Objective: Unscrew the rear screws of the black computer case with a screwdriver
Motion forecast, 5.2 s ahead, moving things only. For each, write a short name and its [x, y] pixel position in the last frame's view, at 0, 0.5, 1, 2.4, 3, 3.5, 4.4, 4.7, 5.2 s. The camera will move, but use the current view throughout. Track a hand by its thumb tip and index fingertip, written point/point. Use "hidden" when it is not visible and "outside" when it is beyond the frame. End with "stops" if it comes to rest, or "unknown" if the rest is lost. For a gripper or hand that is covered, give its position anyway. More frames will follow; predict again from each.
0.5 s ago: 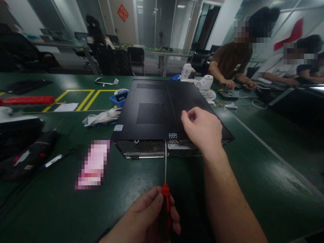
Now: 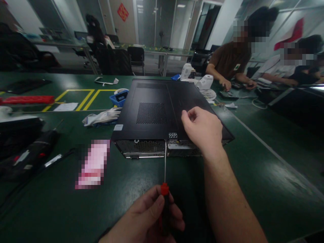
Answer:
left hand: [165, 195]/[172, 199] [166, 197]/[172, 199] [166, 196]/[174, 198] [166, 194]/[175, 201] [166, 194]/[174, 202] [165, 193]/[176, 199] [168, 196]/[175, 205] [164, 192]/[174, 207] [170, 197]/[176, 207]

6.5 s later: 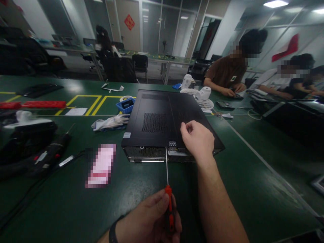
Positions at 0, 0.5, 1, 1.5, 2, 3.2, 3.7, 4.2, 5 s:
left hand: [167, 192]/[174, 206] [169, 193]/[174, 200] [170, 195]/[172, 199] [168, 192]/[171, 198] [168, 191]/[171, 200] [166, 187]/[172, 197] [165, 189]/[170, 197] [166, 190]/[168, 199] [162, 185]/[170, 197]

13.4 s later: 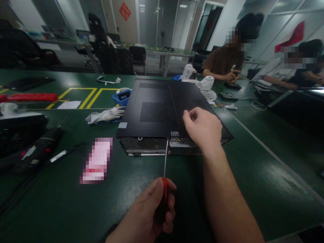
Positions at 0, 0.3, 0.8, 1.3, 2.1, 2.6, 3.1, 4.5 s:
left hand: [165, 179]/[173, 187] [165, 179]/[170, 191] [164, 177]/[172, 190] [164, 177]/[172, 192] [166, 178]/[166, 191] [166, 179]/[167, 192] [166, 178]/[168, 191] [164, 177]/[170, 189]

